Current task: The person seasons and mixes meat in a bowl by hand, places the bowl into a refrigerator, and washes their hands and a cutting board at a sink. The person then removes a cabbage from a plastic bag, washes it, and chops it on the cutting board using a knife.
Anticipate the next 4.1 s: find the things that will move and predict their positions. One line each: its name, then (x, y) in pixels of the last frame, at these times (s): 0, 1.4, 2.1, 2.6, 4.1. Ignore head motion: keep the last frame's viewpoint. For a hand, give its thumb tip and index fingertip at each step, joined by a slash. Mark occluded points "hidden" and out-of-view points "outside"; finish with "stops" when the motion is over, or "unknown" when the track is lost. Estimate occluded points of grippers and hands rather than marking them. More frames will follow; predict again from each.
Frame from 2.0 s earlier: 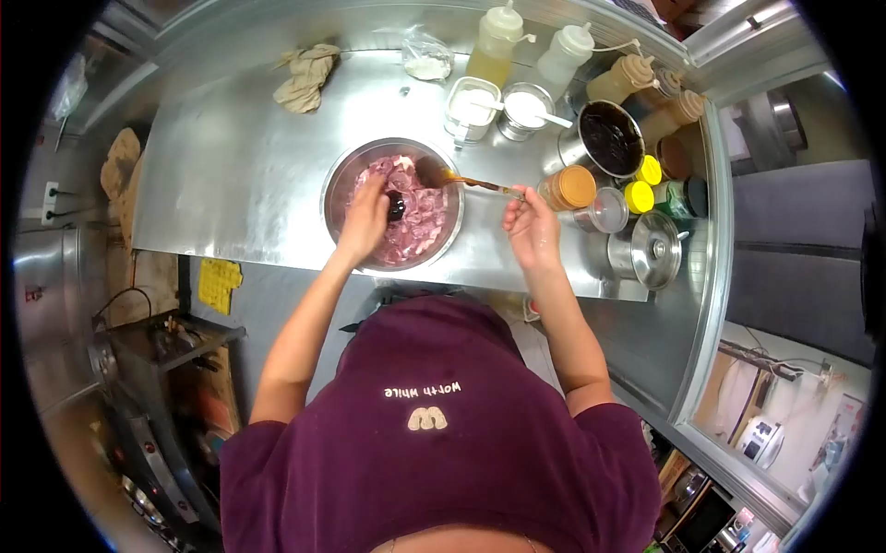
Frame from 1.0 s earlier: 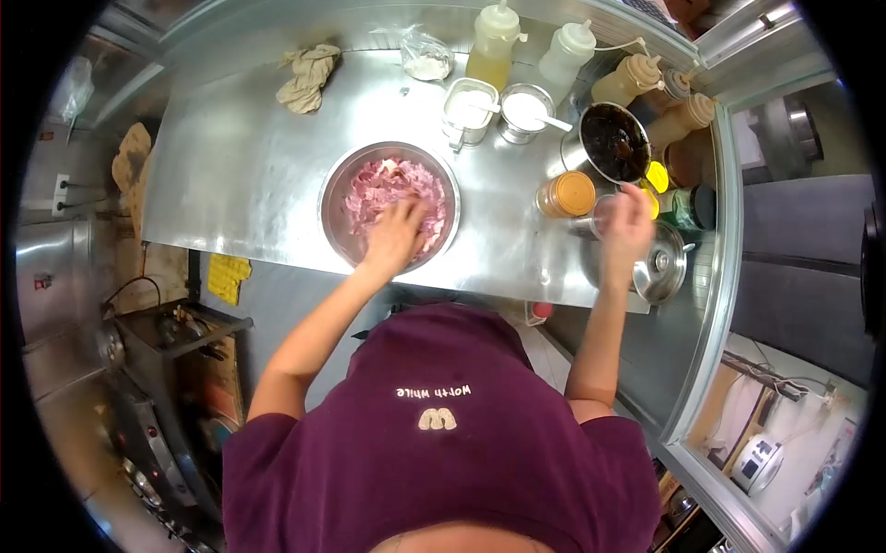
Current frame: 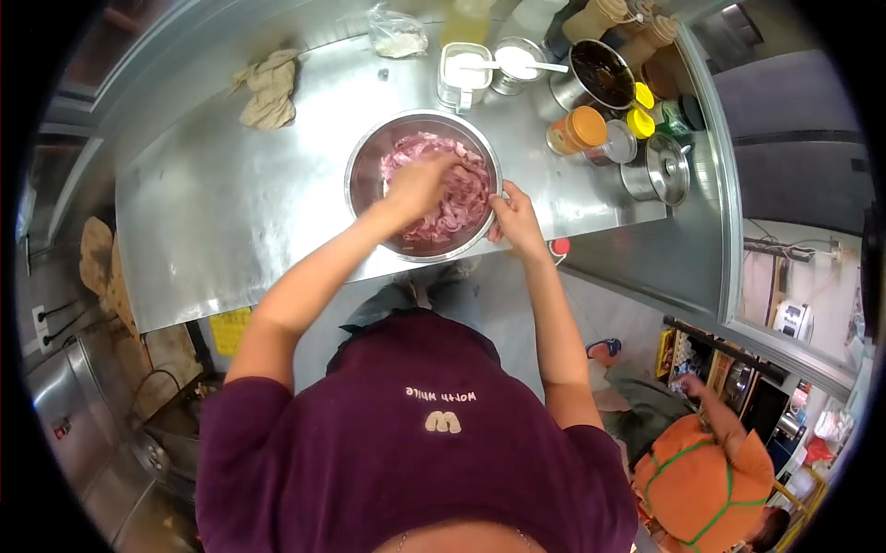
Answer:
raw sliced meat: (433, 188) (434, 188) (449, 202) (458, 200) (444, 211)
clear seasoning jar: (570, 134) (570, 134) (570, 134) (562, 139) (537, 155)
orange jar lid: (588, 127) (588, 127) (588, 127) (578, 128) (547, 149)
left hand: (446, 184)/(457, 163) (447, 221)/(451, 177) (437, 211)/(447, 173) (451, 187)/(452, 169) (459, 185)/(458, 170)
right hand: (492, 198)/(488, 188) (500, 198)/(500, 186) (590, 146)/(603, 139) (561, 132)/(586, 121) (529, 163)/(551, 124)

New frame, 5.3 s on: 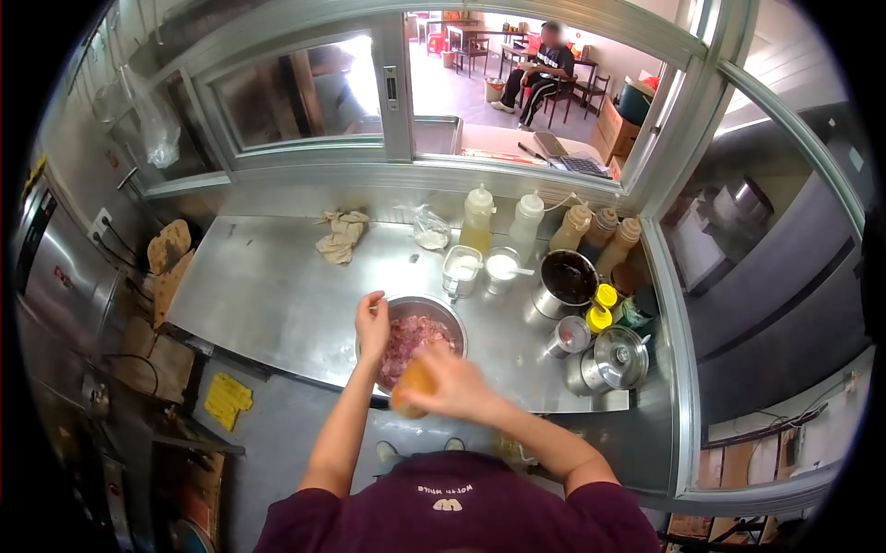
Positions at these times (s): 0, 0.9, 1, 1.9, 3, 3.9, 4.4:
clear seasoning jar: (411, 393) (397, 463) (398, 463) (408, 464) (407, 467) (402, 453) (408, 447)
orange jar lid: (419, 377) (409, 452) (409, 452) (419, 452) (418, 454) (412, 438) (421, 433)
left hand: (382, 301)/(382, 297) (433, 362)/(433, 355) (434, 361)/(435, 354) (437, 361)/(438, 354) (440, 367)/(439, 358) (447, 354)/(448, 350) (449, 351)/(450, 348)
right hand: (407, 395)/(419, 353) (409, 473)/(386, 443) (410, 472)/(387, 444) (420, 480)/(392, 458) (401, 466)/(404, 432) (419, 465)/(390, 437) (433, 460)/(406, 426)

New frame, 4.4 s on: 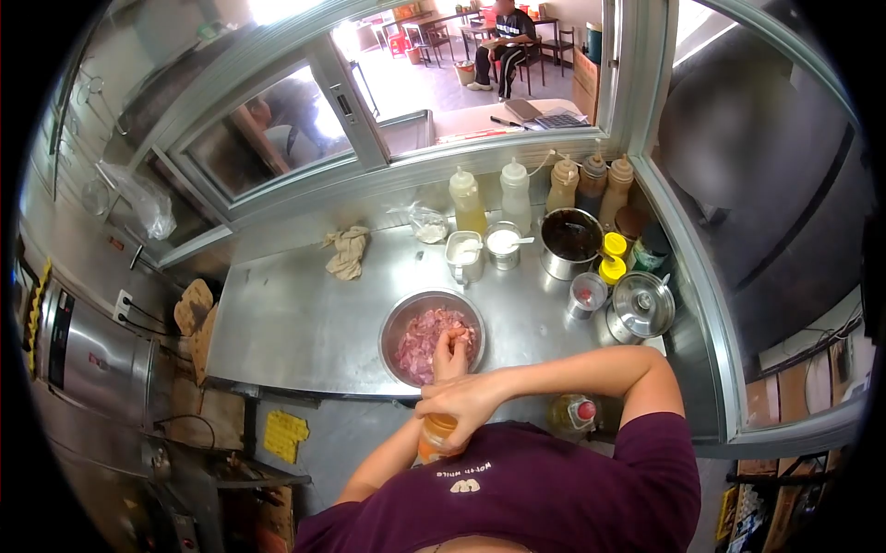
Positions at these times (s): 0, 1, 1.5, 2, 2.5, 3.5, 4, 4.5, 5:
clear seasoning jar: (438, 438) (518, 320) (525, 312) stops
orange jar lid: (442, 422) (522, 312) (529, 303) (575, 347) (567, 343) (556, 346) stops
left hand: (462, 336)/(463, 333) (422, 338)/(418, 331) (422, 337)/(419, 332) (421, 336)/(417, 329) (409, 335)/(408, 329) (418, 344)/(416, 340) stops
right hand: (455, 447)/(426, 417) (516, 336)/(513, 303) (519, 320)/(521, 289) (586, 329)/(573, 331) (571, 339)/(576, 330) (533, 295)/(538, 293) (535, 301)/(529, 298) (536, 304)/(539, 301) (538, 307)/(543, 309)

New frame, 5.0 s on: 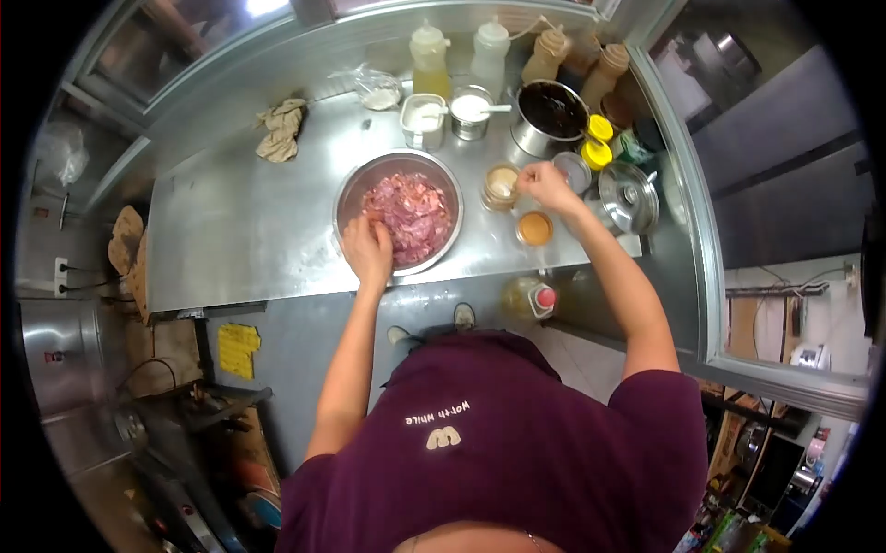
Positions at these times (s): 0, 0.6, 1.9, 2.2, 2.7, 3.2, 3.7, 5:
orange jar lid: (534, 228) (534, 228) (534, 228) (534, 228) (534, 228) (534, 228) (533, 227) (510, 182)
small white plastic spoon: (512, 181) (510, 170) (429, 172) (527, 173) (508, 187) (510, 181) (507, 183) hidden
right hand: (518, 185)/(522, 188) (526, 166)/(528, 173) (449, 174)/(447, 173) (542, 175)/(544, 179) (521, 186)/(520, 185) (531, 193)/(530, 183) (527, 257)/(531, 221) (504, 200)/(515, 157)

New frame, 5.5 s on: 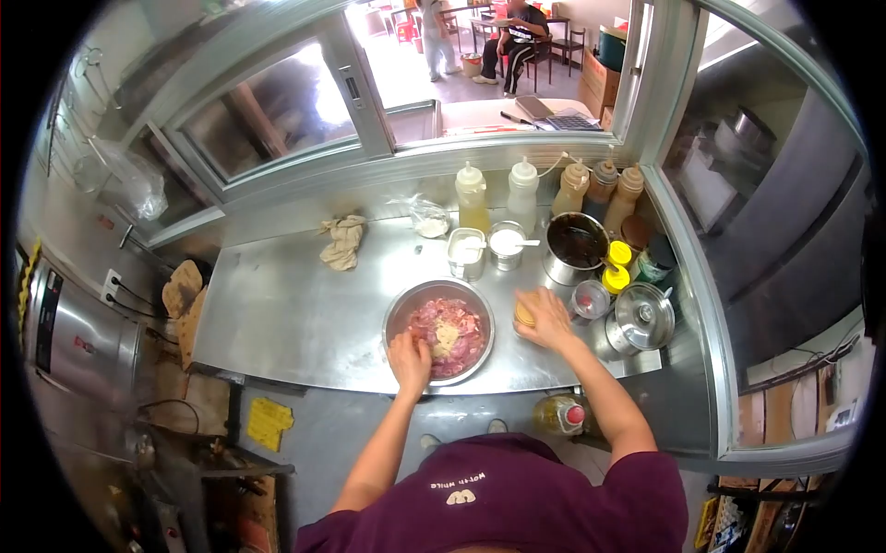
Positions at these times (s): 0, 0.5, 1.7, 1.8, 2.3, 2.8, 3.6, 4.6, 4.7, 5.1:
orange jar lid: (529, 311) (531, 306) (542, 295) stops
left hand: (422, 343)/(417, 338) (423, 343)/(417, 338) (461, 339)/(466, 321) (448, 330)/(446, 307) (448, 332)/(457, 311) (439, 349)/(452, 329) (457, 350)/(456, 326) (462, 348)/(447, 323) (465, 335)/(455, 319) (470, 334)/(446, 299)
right hand: (520, 327)/(521, 295) (516, 321)/(527, 289) (486, 316)/(492, 322) stops

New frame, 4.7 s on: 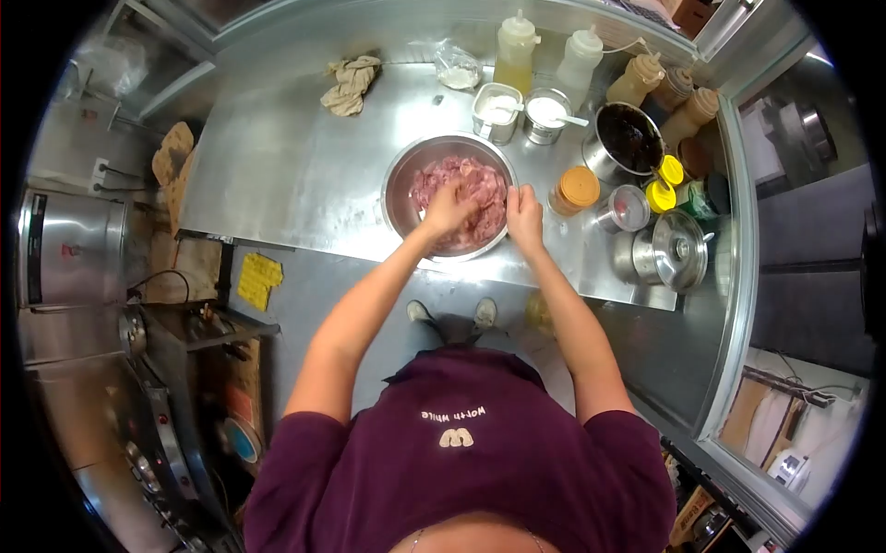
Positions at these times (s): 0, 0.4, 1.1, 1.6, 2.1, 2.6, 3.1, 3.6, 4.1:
left hand: (478, 208)/(470, 188) (484, 208)/(463, 162) (462, 208)/(451, 168) (470, 219)/(488, 192) (479, 213)/(473, 179) (487, 218)/(491, 184) (459, 237)/(464, 189) (467, 207)/(471, 175) (476, 226)/(484, 204)

